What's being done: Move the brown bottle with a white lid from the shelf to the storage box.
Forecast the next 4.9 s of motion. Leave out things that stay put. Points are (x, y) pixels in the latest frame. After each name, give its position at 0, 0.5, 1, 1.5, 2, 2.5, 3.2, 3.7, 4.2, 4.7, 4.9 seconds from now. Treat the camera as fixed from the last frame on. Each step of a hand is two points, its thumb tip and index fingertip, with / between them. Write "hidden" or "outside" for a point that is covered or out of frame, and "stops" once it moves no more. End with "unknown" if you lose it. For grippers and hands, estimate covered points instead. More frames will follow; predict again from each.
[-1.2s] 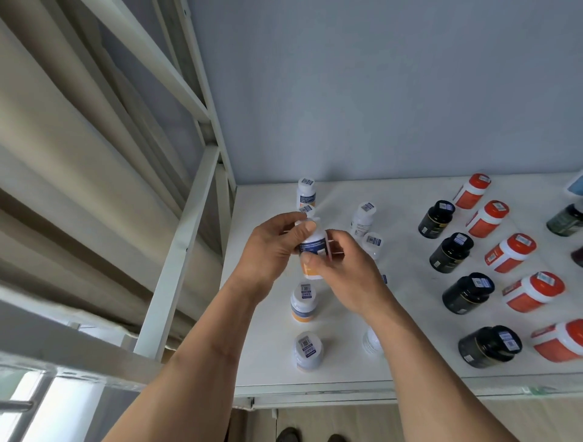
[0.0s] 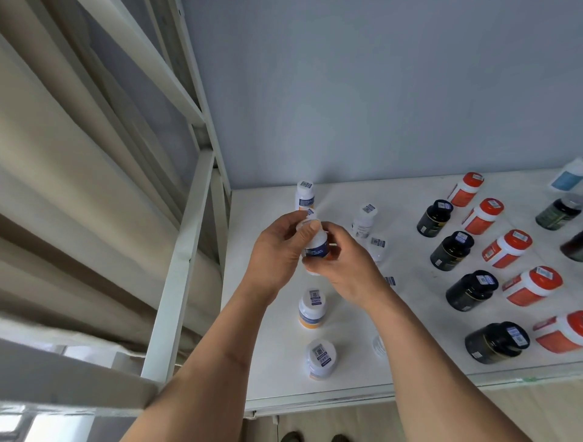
white bottle with blue and orange label: (314, 245) (307, 262) stops
white bottle with blue and orange label: (310, 215) (310, 215) (309, 219) (315, 208) (333, 205) (328, 203) (321, 196) (306, 223) (305, 229) stops
white bottle with blue and orange label: (304, 195) (304, 195) (304, 195) (304, 195) (304, 195) (304, 195) (304, 195) (304, 195) (304, 195) (306, 185) (305, 183)
left hand: (314, 219)/(312, 215) (288, 245)/(282, 242) (284, 220)/(278, 218) (319, 200)/(313, 199) (325, 196)/(326, 199) (317, 187)/(322, 191) (312, 170)/(315, 176) (287, 207)/(282, 203) (287, 192)/(282, 189) (296, 170)/(290, 171) (314, 169)/(308, 169)
right hand: (303, 259)/(311, 230) (298, 277)/(309, 253) (303, 229)/(311, 210) (302, 219)/(308, 209) (317, 224)/(322, 219) (308, 223)/(327, 207) (310, 205)/(313, 188) (300, 236)/(305, 215) (304, 191)/(316, 183) (297, 194)/(307, 187) (298, 191)/(308, 182)

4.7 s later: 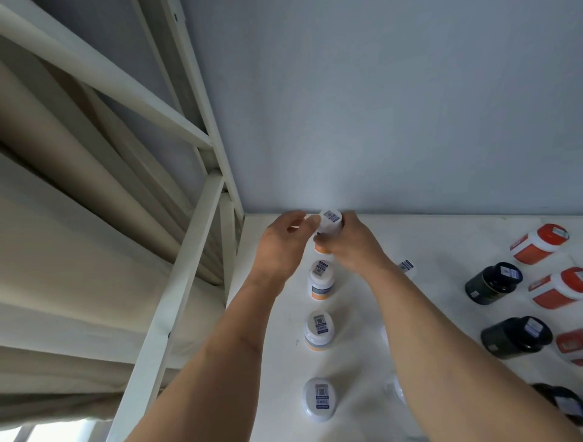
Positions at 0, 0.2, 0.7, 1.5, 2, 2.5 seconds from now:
white bottle with blue and orange label: (327, 231) (324, 235) (331, 225) (350, 231) (342, 236) (328, 227)
left hand: (315, 216)/(308, 212) (337, 219)/(331, 215) (332, 201)/(339, 202) (340, 205)/(348, 212) (343, 203)/(351, 207) (307, 217)/(302, 211)
right hand: (315, 239)/(328, 227) (315, 244)/(329, 230) (326, 237)/(333, 227) (328, 245)/(354, 226) (331, 233)/(334, 218) (318, 238)/(330, 221)

